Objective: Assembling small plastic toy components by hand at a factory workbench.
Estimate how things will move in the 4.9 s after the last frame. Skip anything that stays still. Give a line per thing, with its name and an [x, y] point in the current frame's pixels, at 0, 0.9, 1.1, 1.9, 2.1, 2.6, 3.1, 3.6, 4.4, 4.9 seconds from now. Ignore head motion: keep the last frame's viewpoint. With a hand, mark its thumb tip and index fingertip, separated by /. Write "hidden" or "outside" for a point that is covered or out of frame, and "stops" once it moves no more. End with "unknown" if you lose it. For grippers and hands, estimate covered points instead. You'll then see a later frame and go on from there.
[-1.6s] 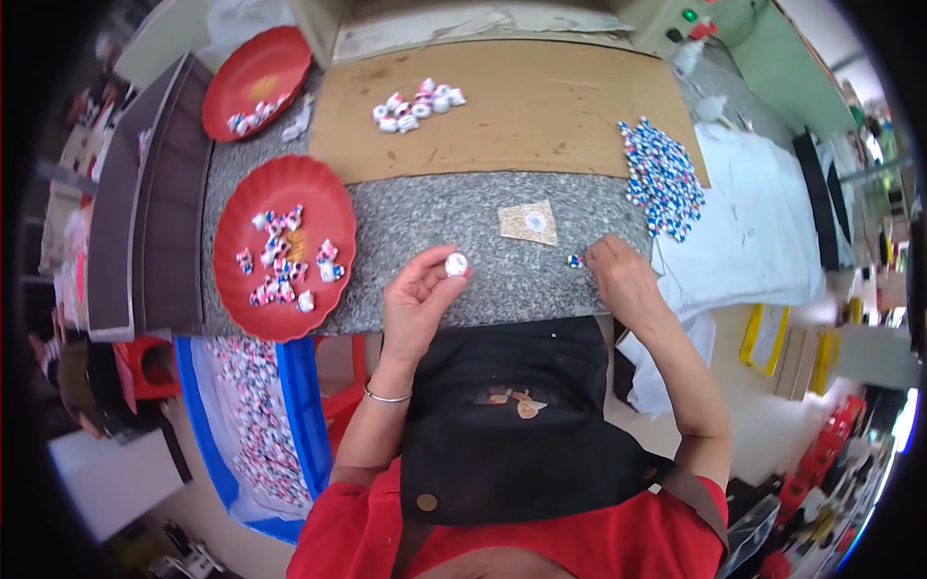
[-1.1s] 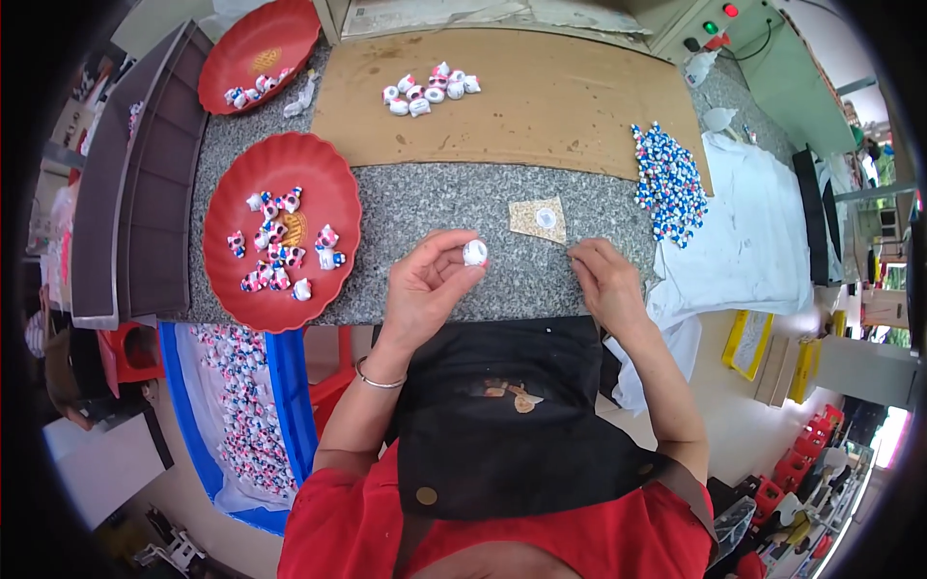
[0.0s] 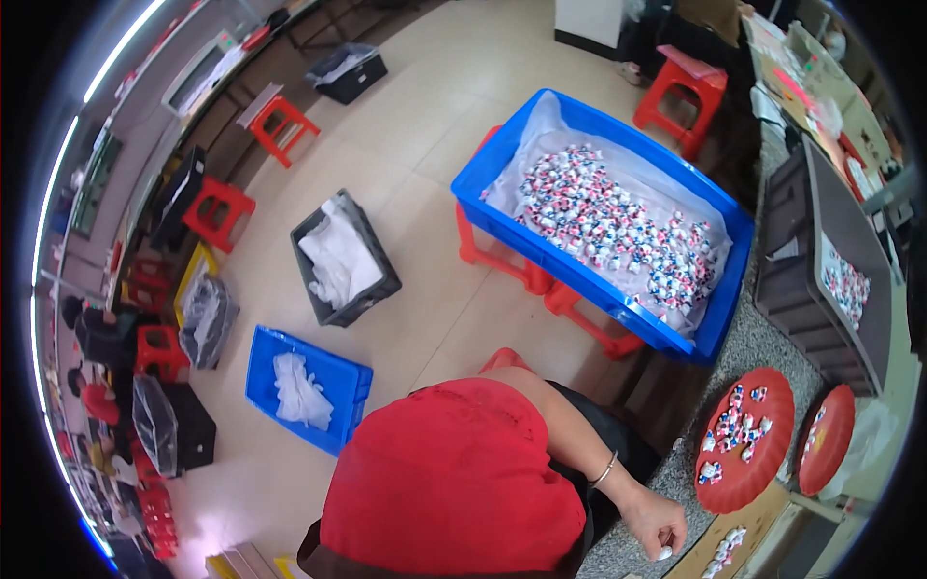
white and pink toy head: [663, 553] [630, 561] [635, 551] [628, 570] [619, 577] [607, 578] [714, 498] hidden hidden hidden
small blue toy body: hidden hidden outside outside outside outside [713, 505] hidden hidden hidden
white and pink toy head: [706, 574] [706, 574] [706, 574] [706, 574] [706, 574] [706, 574] [706, 574] [706, 574] outside [628, 573]
left hand: [650, 560]/[665, 556] [619, 561]/[636, 563] [624, 551]/[643, 553] [618, 567]/[637, 575] [610, 572]/outside [613, 578]/outside [706, 498]/[720, 505] [712, 555]/[725, 557] [709, 575]/[712, 578] [637, 563]/[635, 569]

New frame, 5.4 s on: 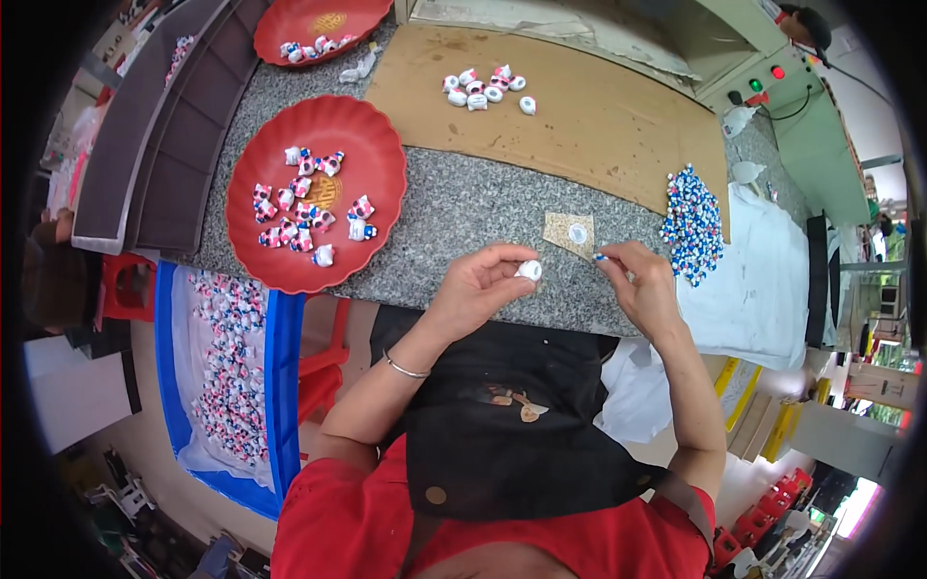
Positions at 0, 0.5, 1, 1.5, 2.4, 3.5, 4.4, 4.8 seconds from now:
white and pink toy head: [530, 271] [526, 256] [523, 248] [541, 247] [500, 246] hidden hidden hidden
small blue toy body: [600, 258] [580, 233] [575, 236] [586, 232] [515, 246] hidden hidden hidden
white and pink toy head: [527, 106] [527, 106] [527, 106] [527, 106] [527, 106] [524, 111] [524, 255] [520, 248]
small blue toy body: hidden hidden hidden hidden hidden hidden [593, 253] [574, 236]
left hand: [526, 284]/[537, 254] [519, 272]/[531, 239] [524, 267]/[531, 233] [539, 262]/[546, 232] [489, 253]/[503, 234] [535, 123]/[535, 112] [529, 273]/[537, 235] [526, 268]/[532, 236]
right hand: [607, 264]/[605, 254] [587, 239]/[587, 233] [581, 239]/[583, 233] [590, 239]/[586, 232] [604, 259]/[600, 240] [613, 271]/[606, 254] [601, 258]/[600, 248] [588, 238]/[590, 239]

